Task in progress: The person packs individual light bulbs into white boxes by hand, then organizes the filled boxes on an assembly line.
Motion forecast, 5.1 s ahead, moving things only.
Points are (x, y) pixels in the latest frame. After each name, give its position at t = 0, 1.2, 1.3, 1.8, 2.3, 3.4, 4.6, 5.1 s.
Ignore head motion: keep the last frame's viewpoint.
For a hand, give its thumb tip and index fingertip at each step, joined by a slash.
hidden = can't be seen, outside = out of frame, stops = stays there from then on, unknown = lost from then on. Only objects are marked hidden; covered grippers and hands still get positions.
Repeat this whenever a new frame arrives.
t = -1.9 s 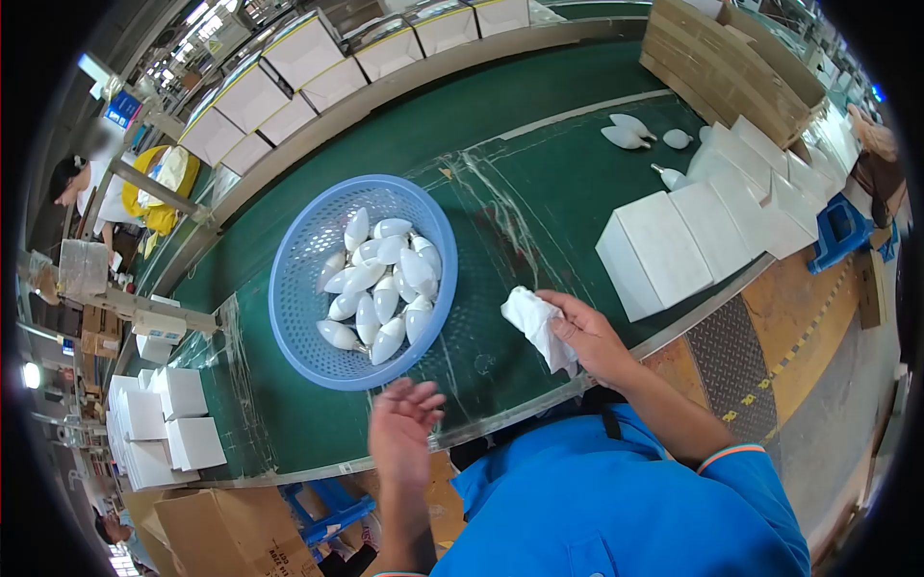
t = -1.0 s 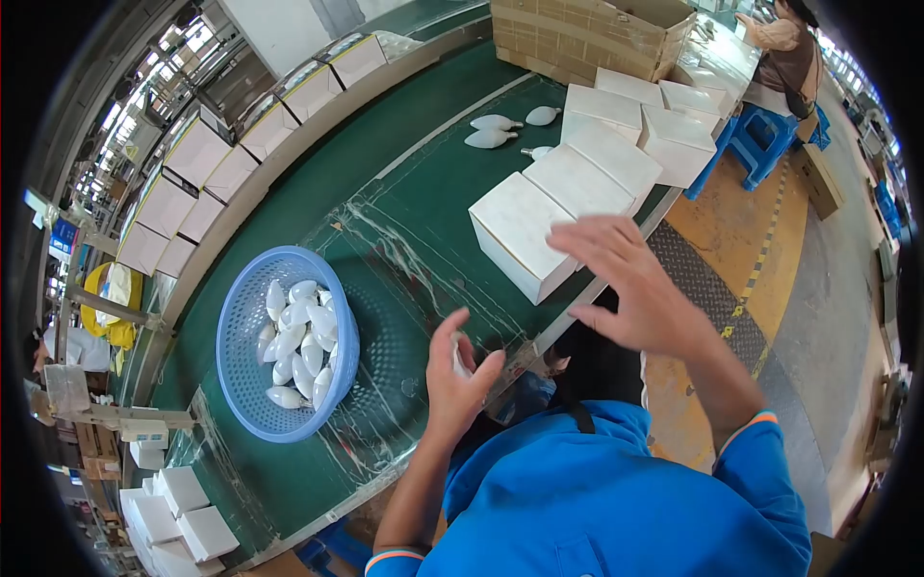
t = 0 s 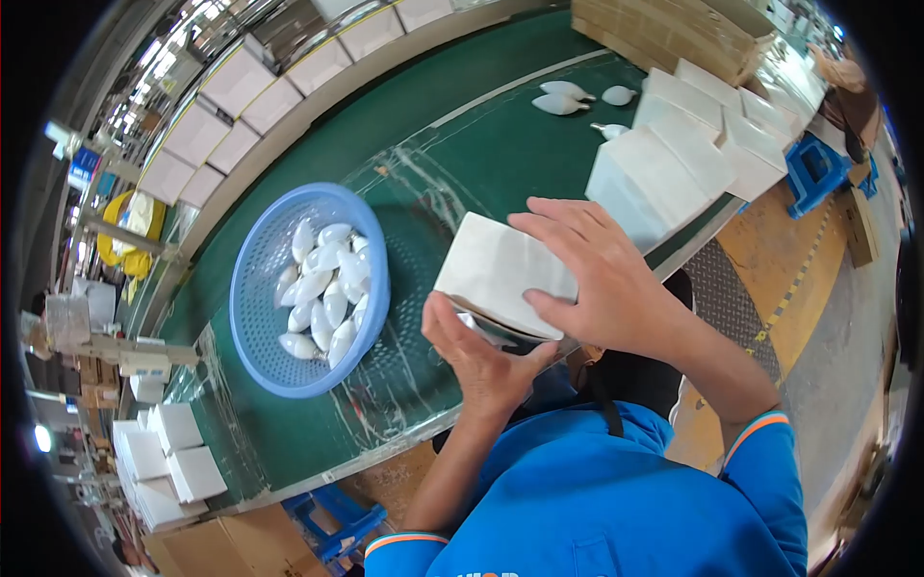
white cloth: (469, 322) (499, 338) (495, 354) hidden hidden (405, 307) hidden hidden
white carton of six small boxes: (505, 281) (525, 275) (538, 275) (518, 292) (540, 286) (532, 285) (534, 277) (521, 290)
left hand: (547, 332)/(440, 292) (555, 340)/(456, 302) (540, 352)/(468, 308) (498, 298)/(437, 249) (503, 298)/(479, 238) (437, 286)/(382, 271) (471, 322)/(474, 288) (450, 326)/(440, 319)
right hand: (544, 288)/(526, 222) (540, 200)/(479, 163) (549, 203)/(488, 168) (569, 363)/(522, 360) (565, 358)/(528, 338) (584, 222)/(555, 216) (577, 229)/(557, 234) (580, 240)/(569, 228)

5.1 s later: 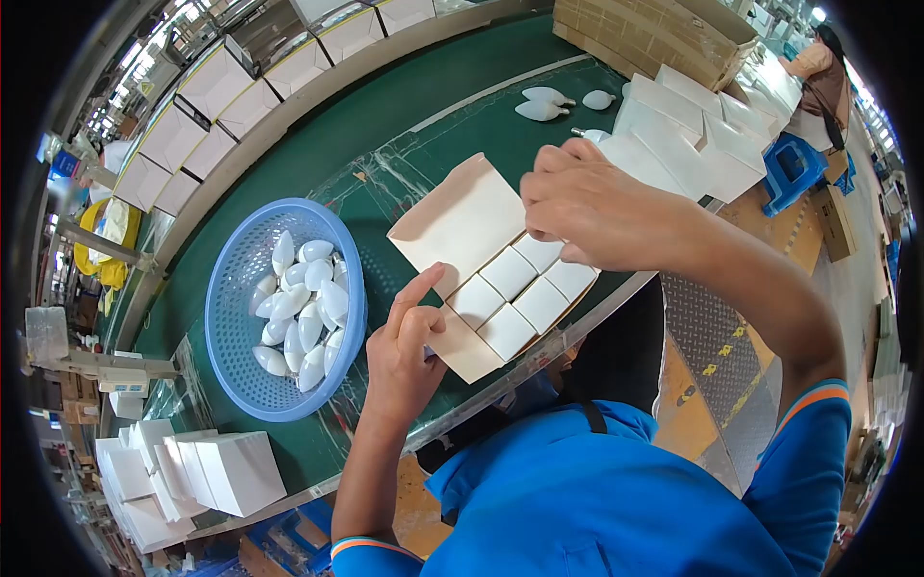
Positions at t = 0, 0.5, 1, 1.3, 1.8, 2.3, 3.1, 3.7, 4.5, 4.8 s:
white cloth: hidden hidden hidden hidden (396, 382) (461, 281) (447, 322) (436, 356) (448, 363) (452, 368)
white carton of six small boxes: (508, 296) (507, 296) (509, 287) (518, 275) (525, 272) (517, 263) (503, 301) (507, 297) (510, 301) (513, 305)
left hand: (437, 335)/(429, 328) (487, 339)/(454, 316) (533, 350)/(488, 319) (494, 354)/(459, 310) (511, 335)/(472, 252) (501, 294)/(425, 216) (425, 341)/(408, 309) (500, 365)/(421, 276) (516, 362)/(432, 293) (519, 362)/(434, 299)
right hand: (568, 245)/(557, 233) (571, 249)/(549, 230) (518, 314)/(498, 284) (548, 365)/(512, 335) (618, 277)/(616, 283) (626, 261)/(625, 273) (541, 389)/(520, 367) (574, 377)/(552, 356) (546, 277)/(537, 256) (541, 266)/(535, 245)

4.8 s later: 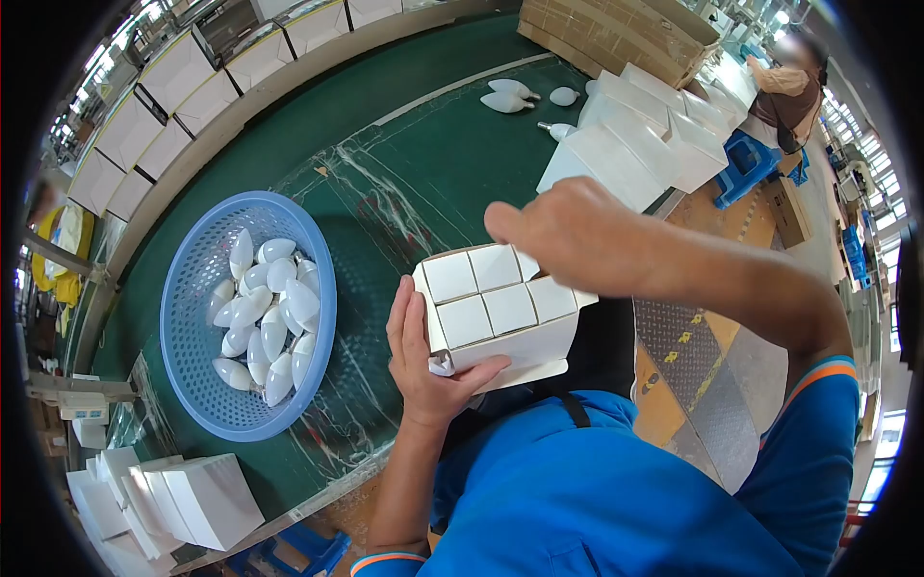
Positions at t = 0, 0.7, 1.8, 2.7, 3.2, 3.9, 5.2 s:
white cloth: (440, 365) (443, 361) (451, 360) (446, 341) (447, 334) (465, 326) (486, 338)
white carton of six small boxes: (502, 293) (498, 293) (476, 314) (517, 266) (518, 263) (529, 251) (533, 254)
left hand: (507, 354)/(417, 290) (512, 355)/(417, 289) (512, 349)/(422, 289) (501, 343)/(425, 284) (506, 338)/(428, 277) (507, 322)/(444, 245) (519, 320)/(454, 252)
right hand: (530, 251)/(524, 229) (509, 264)/(502, 249) (461, 282)/(447, 264) (600, 268)/(585, 258) (589, 266)/(586, 256) (584, 235)/(560, 209) (586, 245)/(580, 234)

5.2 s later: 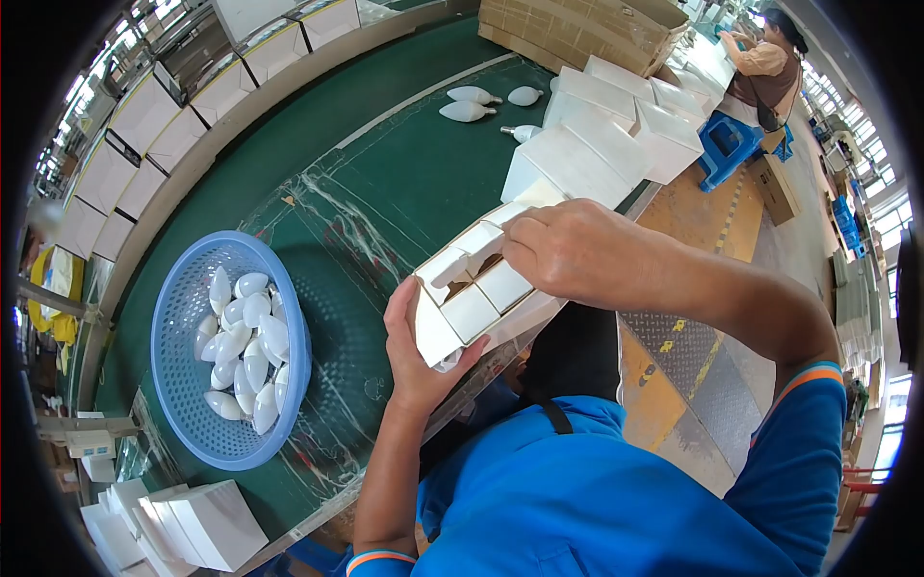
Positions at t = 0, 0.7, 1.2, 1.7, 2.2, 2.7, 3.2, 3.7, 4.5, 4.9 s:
white cloth: (449, 361) (427, 405) (424, 407) (428, 405) (430, 404) (432, 402) (372, 432) (461, 319) (396, 277) (502, 312)
white carton of six small boxes: (488, 274) (461, 319) (452, 319) (457, 319) (452, 317) (457, 320) (466, 323) (492, 316) (463, 309) (497, 321)
left hand: (483, 339)/(408, 280) (469, 384)/(383, 323) (474, 391)/(380, 327) (473, 385)/(387, 323) (471, 383)/(392, 325) (473, 381)/(396, 324) (426, 431)/(341, 348) (454, 324)/(455, 300) (429, 276)/(411, 274) (475, 319)/(495, 291)
right hand: (542, 260)/(534, 249) (506, 343)/(503, 330) (504, 359)/(507, 336) (478, 376)/(475, 358) (467, 376)/(457, 359) (453, 354)/(439, 341) (555, 307)/(533, 304) (531, 287)/(514, 275) (521, 289)/(521, 282) (526, 292)/(522, 277)

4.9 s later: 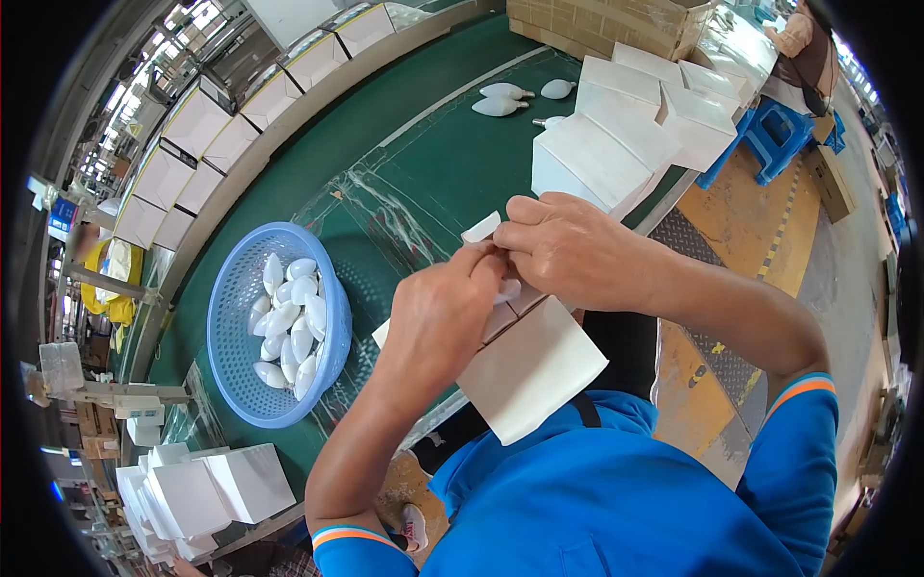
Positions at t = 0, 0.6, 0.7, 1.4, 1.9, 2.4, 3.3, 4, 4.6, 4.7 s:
white cloth: (507, 291) (480, 298) (478, 289) (442, 353) (444, 343) (445, 345) (442, 348) (381, 312) (380, 300) (377, 302)
white carton of six small boxes: (502, 300) (489, 295) (486, 295) (446, 371) (461, 362) (456, 364) (453, 366) (429, 356) stops
left hand: (482, 297)/(499, 272) (459, 303)/(479, 265) (463, 300)/(478, 263) (420, 360)/(413, 346) (426, 354)/(421, 347) (426, 354)/(419, 347) (420, 356)/(415, 350) (396, 313)/(387, 312) stops
right hand: (533, 274)/(529, 260) (525, 267)/(526, 262) (520, 262)/(520, 255) (468, 324)/(467, 316) (497, 306)/(497, 301) (497, 321)/(490, 311) (478, 315)/(482, 312) (485, 337)/(474, 326) (481, 391)/(457, 353) (474, 387)/(455, 353)

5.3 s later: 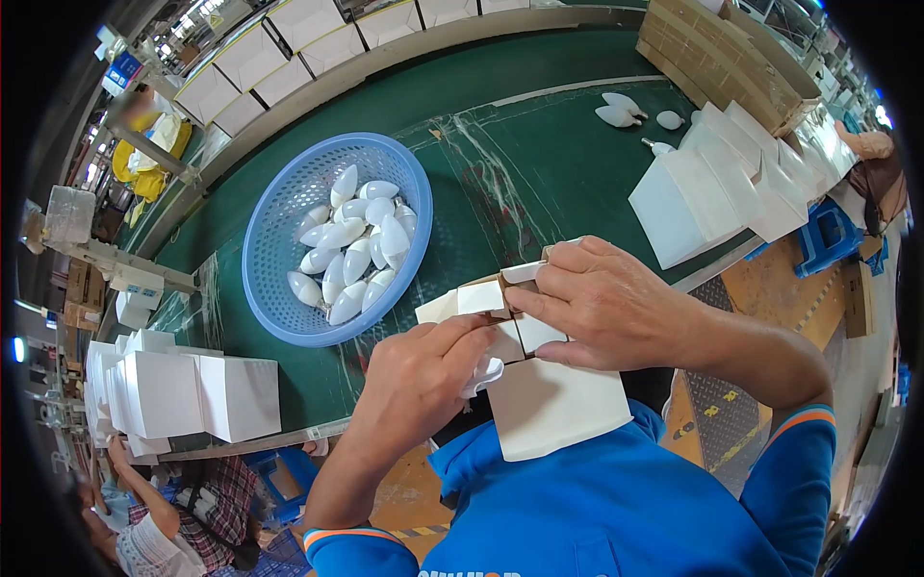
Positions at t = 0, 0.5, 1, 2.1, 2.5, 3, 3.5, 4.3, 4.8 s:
white cloth: (484, 375) (464, 371) (460, 363) (453, 338) (452, 340) (450, 338) (456, 353) (466, 352) (468, 352)
left hand: (467, 367)/(488, 336) (459, 358)/(486, 331) (456, 347)/(472, 324) (452, 333)/(468, 316) (442, 334)/(461, 323) (445, 344)/(471, 319) (447, 332)/(469, 306) (453, 329)/(503, 292) (456, 330)/(506, 292)
right hand: (549, 349)/(528, 297) (556, 351)/(520, 293) (557, 330)/(546, 307) (550, 338)/(526, 296) (543, 338)/(519, 289) (536, 340)/(529, 297) (545, 322)/(535, 292) (578, 321)/(572, 298) (596, 311)/(577, 291)

